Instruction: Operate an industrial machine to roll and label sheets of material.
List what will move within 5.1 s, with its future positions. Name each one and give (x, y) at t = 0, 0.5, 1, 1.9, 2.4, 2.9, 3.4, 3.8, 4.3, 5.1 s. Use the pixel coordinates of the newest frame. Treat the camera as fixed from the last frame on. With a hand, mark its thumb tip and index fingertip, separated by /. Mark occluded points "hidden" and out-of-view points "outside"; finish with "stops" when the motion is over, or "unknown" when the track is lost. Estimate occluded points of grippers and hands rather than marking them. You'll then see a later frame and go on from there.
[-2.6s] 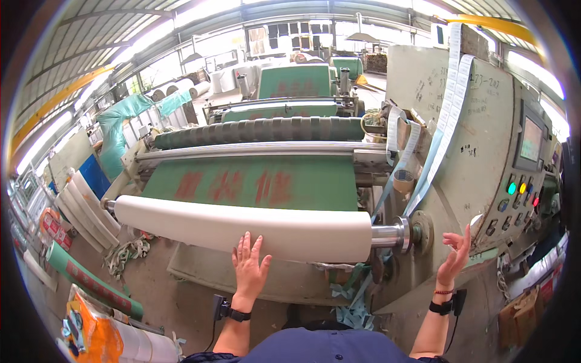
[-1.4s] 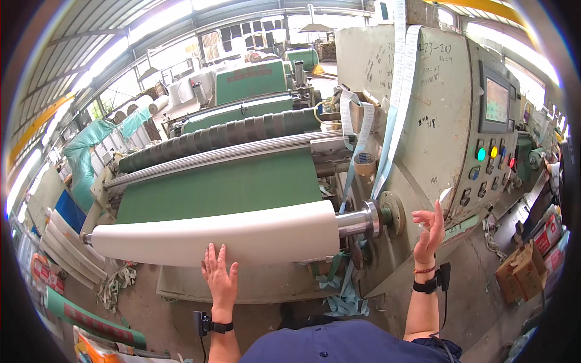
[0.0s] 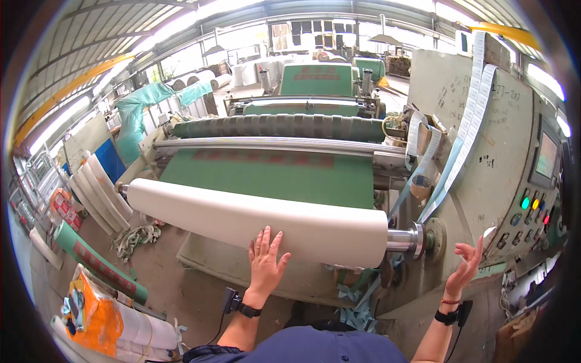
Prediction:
roll of green printed sheeting with white backing: (256, 222) (261, 224) (263, 223) (251, 220) (225, 222) (195, 211) (196, 212) (207, 214) (239, 216) (276, 222)
small white adhesive label: (488, 232) (489, 233) (486, 231) (495, 238) (449, 242) (388, 243) (322, 239) (336, 256) (343, 177) (324, 176)
small white adhesive label: hidden hidden hidden hidden hidden hidden (309, 258) (316, 275) (328, 187) (301, 189)
left hand: (290, 254)/(280, 234) (289, 254)/(279, 234) (286, 253)/(276, 232) (290, 252)/(280, 232) (256, 248)/(244, 230) (193, 235)/(185, 220) (190, 217)/(184, 201) (189, 236)/(182, 219) (201, 191)/(205, 185) (187, 183)/(189, 183)
right hand: (467, 262)/(481, 235) (467, 264)/(480, 235) (463, 264)/(478, 235) (471, 262)/(483, 237) (387, 257)/(392, 233) (345, 236)/(362, 216) (303, 259)/(331, 238) (313, 275)/(341, 255) (329, 192)/(338, 187) (304, 193)/(325, 182)

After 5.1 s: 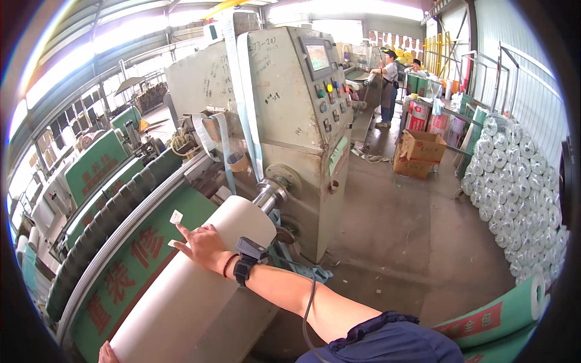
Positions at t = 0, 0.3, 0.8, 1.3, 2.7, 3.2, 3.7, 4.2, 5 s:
roll of green printed sheeting with white backing: (186, 289) (180, 298) (181, 297) (185, 293) (178, 305) (184, 300) (199, 275) (158, 320) (147, 350)
small white adhesive label: (176, 217) (174, 217) (177, 217) (176, 215) (167, 284) (182, 275) (201, 258) (207, 233) (189, 201)
small white adhesive label: (172, 243) (172, 244) (174, 242) (171, 239) (172, 316) (184, 311) (213, 285) (217, 267) (199, 219)
left hand: (108, 344)/(108, 343) (106, 342)/(108, 343) (109, 342)/(110, 343) (107, 339)/(108, 342) (112, 273)/(111, 274) (108, 274)/(108, 278) (101, 300)/(101, 302) (131, 357)/(119, 349) (138, 357)/(119, 346)
right hand: (177, 243)/(181, 220) (176, 244)/(178, 222) (177, 242)/(180, 220) (175, 241)/(180, 218) (173, 317)/(171, 286) (187, 312)/(183, 282) (212, 290)/(200, 261) (214, 269)/(208, 247) (203, 219)/(196, 204)

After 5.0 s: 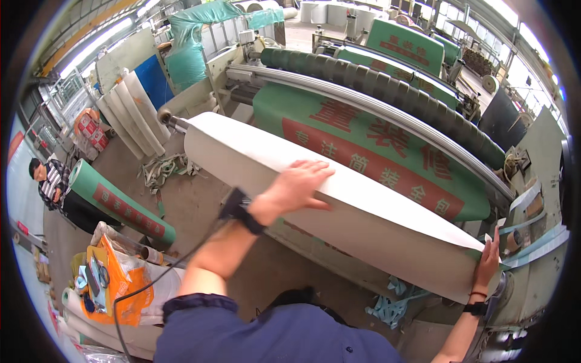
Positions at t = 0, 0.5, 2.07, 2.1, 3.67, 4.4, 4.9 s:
roll of green printed sheeting with white backing: (340, 207) (331, 248) (387, 245) (388, 248) (360, 219) (346, 212) (220, 151)
small white adhesive label: (500, 223) hidden hidden hidden (352, 201) (359, 214) (183, 116)
small white adhesive label: (488, 238) hidden (370, 307) (368, 304) (343, 246) (415, 246) (217, 130)
left hand: (326, 198)/(327, 170) (189, 224)/(200, 217) (347, 194)/(346, 194) (348, 193)/(346, 193) (341, 233)/(359, 204) (290, 264)/(304, 252) (254, 179)/(263, 179)
right hand: (490, 244)/(497, 229) (434, 335)/(450, 325) (375, 311)/(368, 300) (374, 306)/(366, 295) (353, 244)/(364, 220) (487, 290)/(491, 286) (287, 203)/(324, 197)

